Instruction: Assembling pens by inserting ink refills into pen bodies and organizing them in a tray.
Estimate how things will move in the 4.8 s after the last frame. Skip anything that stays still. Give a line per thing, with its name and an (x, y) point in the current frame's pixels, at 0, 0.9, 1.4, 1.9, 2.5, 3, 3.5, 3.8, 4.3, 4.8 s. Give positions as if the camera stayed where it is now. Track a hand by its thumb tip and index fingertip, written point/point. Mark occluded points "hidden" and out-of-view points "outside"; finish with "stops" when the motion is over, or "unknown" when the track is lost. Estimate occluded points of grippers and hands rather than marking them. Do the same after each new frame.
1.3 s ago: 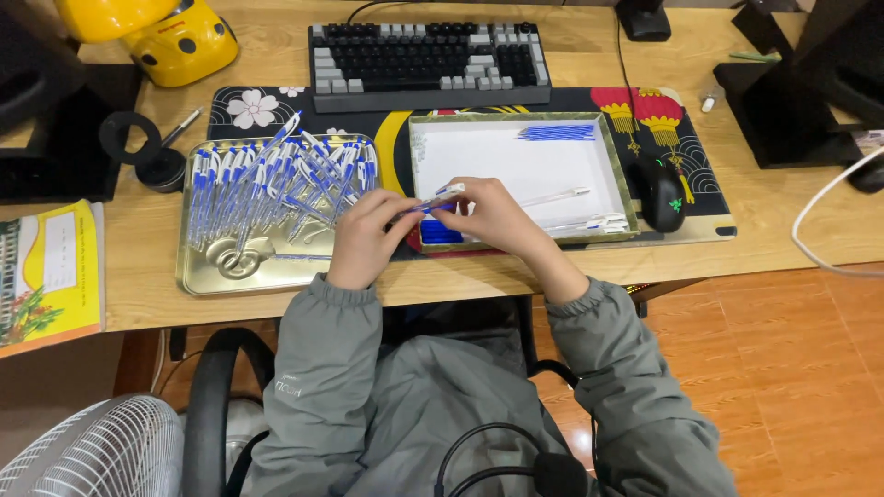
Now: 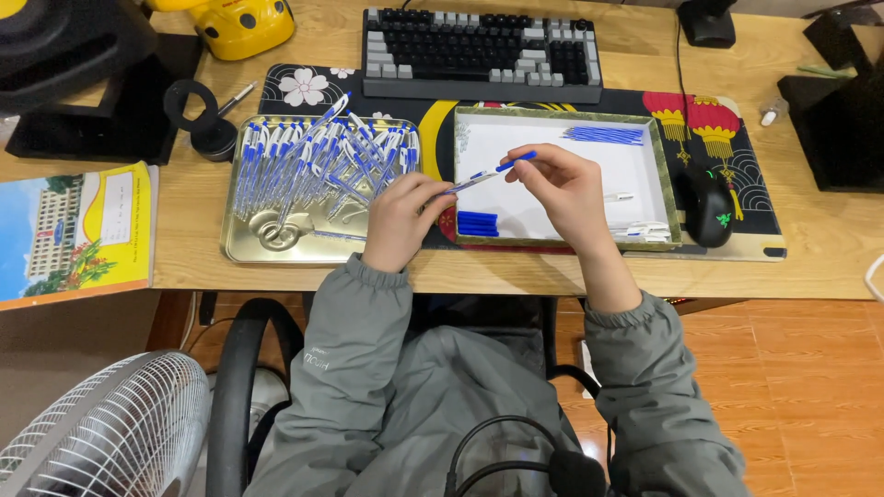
blue and white clear pen: (457, 188) (456, 184) (439, 175) (440, 175) (445, 179) (450, 182) (450, 182) (399, 145) hidden hidden
blue pen push button: (518, 160) (497, 162) (482, 156) (483, 158) (489, 163) (492, 168) (494, 168) (420, 108) hidden hidden
left hand: (451, 196)/(449, 187) (448, 193)/(449, 184) (432, 186)/(443, 159) (431, 185)/(440, 177) (434, 188)/(442, 181) (439, 189)/(450, 179) (436, 190)/(452, 176) (394, 171)/(396, 152) (392, 170)/(399, 152) (312, 127)/(301, 131)
right hand: (517, 165)/(510, 154) (509, 190)/(505, 151) (483, 213)/(499, 238) (481, 224)/(504, 250) (495, 210)/(486, 174) (504, 205)/(499, 166) (479, 226)/(498, 247) (477, 227)/(497, 249) (532, 181)/(523, 210) (557, 179)/(544, 207)

